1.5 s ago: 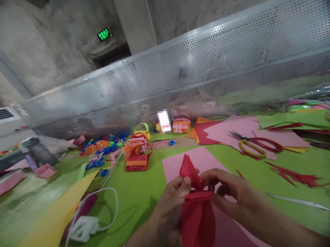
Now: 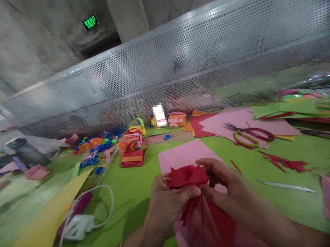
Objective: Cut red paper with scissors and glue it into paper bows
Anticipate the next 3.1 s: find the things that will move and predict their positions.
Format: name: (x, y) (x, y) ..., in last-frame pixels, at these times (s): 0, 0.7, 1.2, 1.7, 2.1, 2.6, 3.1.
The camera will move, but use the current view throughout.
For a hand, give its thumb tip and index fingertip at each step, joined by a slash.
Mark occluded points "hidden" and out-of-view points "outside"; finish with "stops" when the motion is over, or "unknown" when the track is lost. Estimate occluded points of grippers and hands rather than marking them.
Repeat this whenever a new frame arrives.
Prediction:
red paper bow cutout: (199, 196) (204, 194) (202, 188) (200, 185) (201, 184) (202, 187) (202, 193)
left hand: (204, 188)/(196, 180) (198, 181)/(195, 178) (193, 173)/(190, 176) (190, 169)/(186, 170) (188, 168)/(185, 168) (189, 186)/(195, 177) (186, 184)/(192, 180)
right hand: (199, 182)/(194, 166) (201, 183)/(200, 178) (200, 177)/(200, 177) (202, 171)/(206, 171) (204, 167)/(202, 165) (214, 172)/(207, 180) (217, 161)/(215, 164)

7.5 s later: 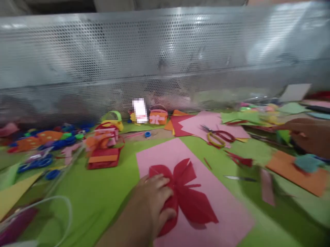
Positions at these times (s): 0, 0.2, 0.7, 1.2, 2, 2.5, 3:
blue hot glue gun: (271, 149) (286, 144) hidden hidden hidden hidden hidden
left hand: (172, 212)/(173, 197) (174, 211)/(173, 201) (177, 216)/(174, 209) (172, 201)/(172, 203) (179, 215)/(173, 215) (178, 215)/(173, 215) unknown
right hand: (272, 135)/(266, 137) (195, 156)/(195, 160) (179, 173)/(183, 178) (180, 179)/(174, 185) (179, 183)/(175, 191) (178, 184)/(175, 191) (179, 186)/(183, 197)

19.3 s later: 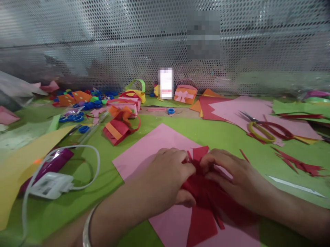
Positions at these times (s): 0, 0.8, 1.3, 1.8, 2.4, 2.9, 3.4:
left hand: (196, 208)/(187, 184) (194, 206)/(189, 180) (193, 206)/(186, 182) (192, 205)/(186, 183) (194, 205)/(189, 181) (192, 204)/(193, 181) (190, 202)/(192, 180)
right hand: (209, 168)/(205, 173) (211, 164)/(202, 174) (213, 167)/(205, 177) (213, 164)/(204, 171) (215, 171)/(208, 186) (215, 173)/(207, 186) unknown

